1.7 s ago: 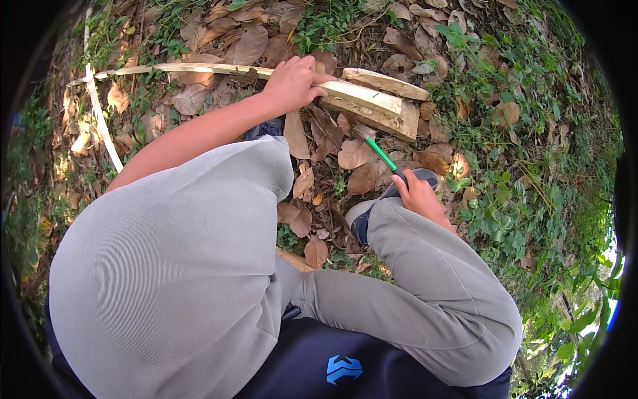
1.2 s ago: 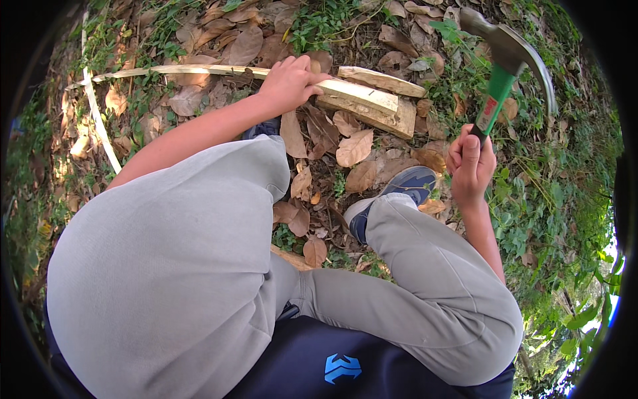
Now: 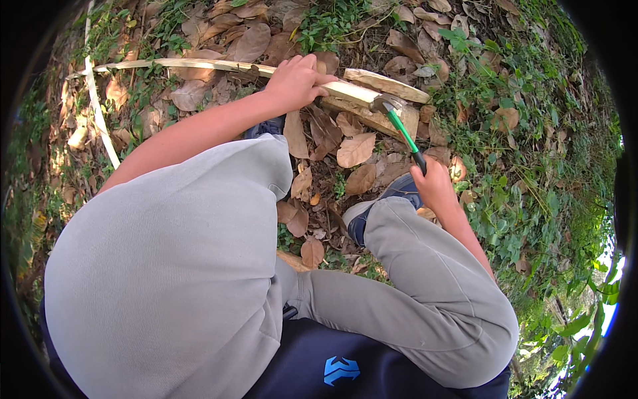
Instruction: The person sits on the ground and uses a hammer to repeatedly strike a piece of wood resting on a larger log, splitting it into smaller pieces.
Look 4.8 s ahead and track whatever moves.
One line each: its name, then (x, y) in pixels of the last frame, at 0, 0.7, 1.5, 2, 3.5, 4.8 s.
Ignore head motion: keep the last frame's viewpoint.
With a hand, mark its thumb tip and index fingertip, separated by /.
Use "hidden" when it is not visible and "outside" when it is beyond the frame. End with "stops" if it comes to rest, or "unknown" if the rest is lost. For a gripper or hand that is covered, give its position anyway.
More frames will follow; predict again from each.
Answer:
claw hammer with green and black handle: (399, 125) (508, 113) (506, 66) (409, 115) (420, 112) (389, 151)
left hand: (323, 92)/(335, 80) (323, 90)/(338, 77) (321, 93)/(321, 76) (324, 90)/(323, 77) stops
right hand: (414, 165)/(420, 169) (459, 141)/(458, 148) (472, 124)/(470, 134) (421, 159)/(428, 164) (432, 151)/(437, 157) (412, 180)/(420, 177)

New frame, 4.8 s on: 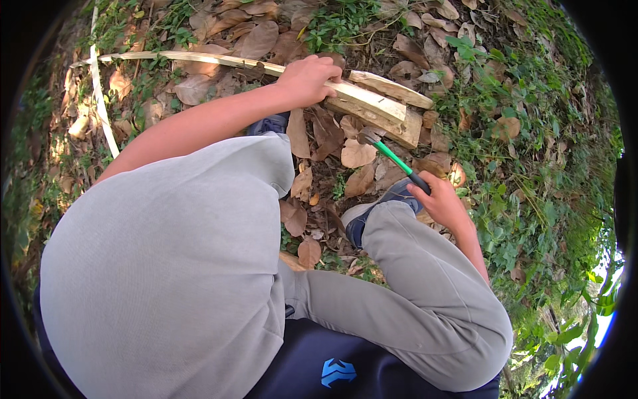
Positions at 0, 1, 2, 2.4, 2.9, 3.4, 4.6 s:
claw hammer with green and black handle: (391, 156) (436, 111) (494, 91) (414, 125) (527, 97) (415, 134) (489, 90)
right hand: (412, 185)/(420, 183) (442, 155)/(450, 157) (463, 150)/(469, 141) (416, 167)/(422, 167) (481, 142)/(480, 145) (422, 172)/(428, 174) (477, 153)/(472, 143)

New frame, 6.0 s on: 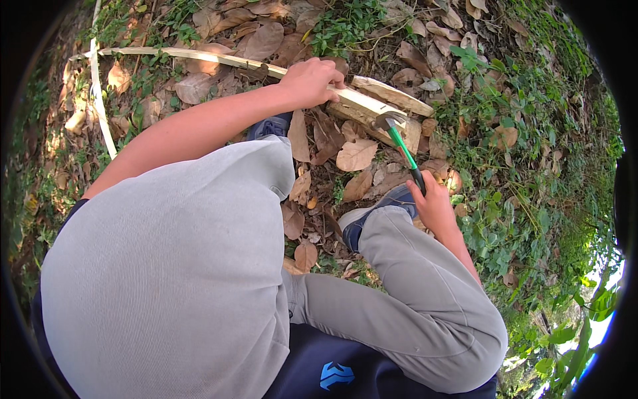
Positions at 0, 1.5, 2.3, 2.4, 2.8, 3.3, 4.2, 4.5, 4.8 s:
claw hammer with green and black handle: (401, 145) (410, 139) (415, 128) (399, 143) (435, 120) (397, 144) (405, 138) (414, 132) (490, 113)
right hand: (412, 181)/(421, 182) (420, 171)/(429, 172) (421, 170)/(430, 172) (407, 179)/(417, 182) (441, 165)/(449, 172) (406, 180)/(415, 179) (414, 175)/(422, 173) (428, 172)/(437, 172) (455, 150)/(461, 155)

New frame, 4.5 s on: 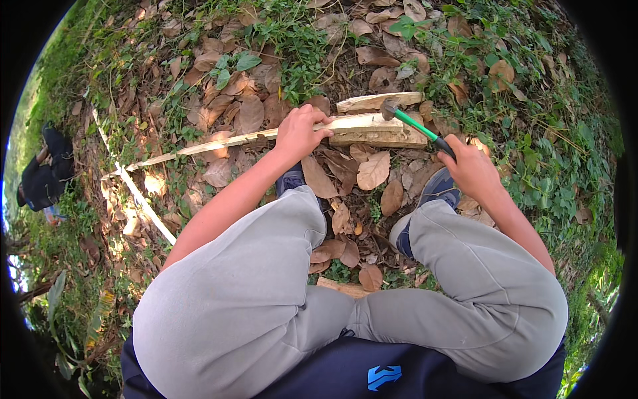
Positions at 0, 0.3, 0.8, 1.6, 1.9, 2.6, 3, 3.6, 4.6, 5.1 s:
claw hammer with green and black handle: (413, 124) (457, 66) (399, 151) (399, 130) (420, 77) (400, 128) (433, 92) (414, 102) (414, 89) (396, 135)
right hand: (444, 154)/(453, 149) (446, 123)/(456, 124) (430, 177)/(435, 170) (426, 166)/(435, 160) (446, 123)/(456, 127) (432, 157)/(442, 156) (439, 136)/(448, 137) (439, 143)/(448, 145) (453, 126)/(461, 128) (426, 169)/(435, 164)

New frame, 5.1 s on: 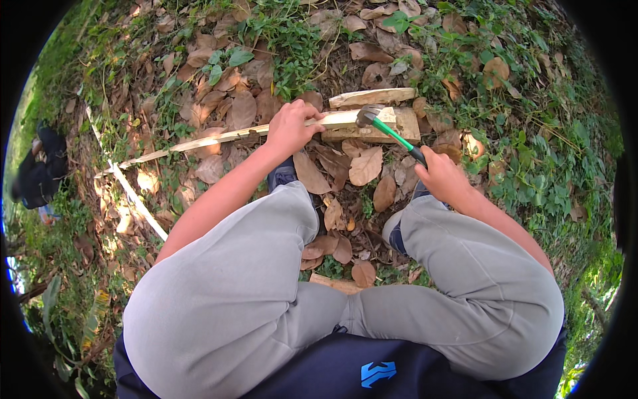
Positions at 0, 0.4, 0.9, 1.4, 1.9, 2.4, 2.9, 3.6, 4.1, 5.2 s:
claw hammer with green and black handle: (390, 132) (401, 144) (400, 144) (400, 144) (395, 161) (401, 143) (394, 123) (397, 131) (402, 111) (449, 91)
left hand: (321, 129)/(318, 118) (321, 130)/(318, 117) (320, 130)/(319, 116) (312, 132)/(312, 116) (303, 131)/(304, 116) (304, 128)/(307, 108) (314, 125)/(314, 111) (319, 125)/(316, 110) unknown
right hand: (420, 166)/(429, 161) (424, 177)/(431, 166) (424, 175)/(430, 169) (424, 175)/(430, 169) (425, 181)/(430, 174) (427, 167)/(433, 162) (422, 154)/(432, 153) (421, 159)/(431, 157) (426, 149)/(430, 145) (437, 136)/(441, 132)

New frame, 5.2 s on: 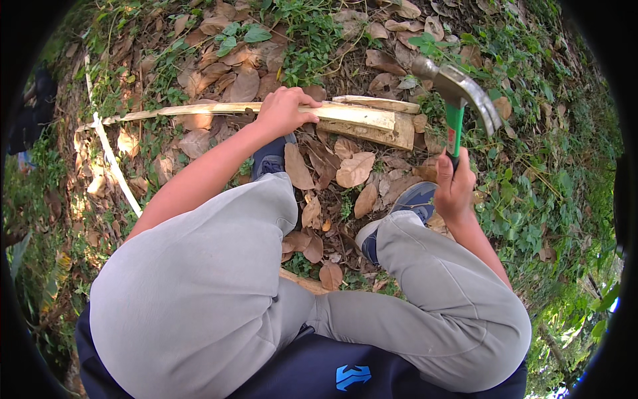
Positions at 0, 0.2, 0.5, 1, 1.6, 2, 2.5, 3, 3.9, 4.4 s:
claw hammer with green and black handle: (455, 118) (396, 138) (394, 133) (400, 133) (431, 91) (385, 149) (428, 104) (389, 136) (383, 135) (445, 108)
right hand: (433, 156)/(437, 153) (407, 169)/(417, 172) (411, 163)/(421, 168) (420, 163)/(428, 165) (436, 142)/(441, 146) (402, 175)/(412, 178) (434, 153)/(437, 158) (404, 168)/(415, 173) (399, 164)/(409, 172) (429, 151)/(434, 158)

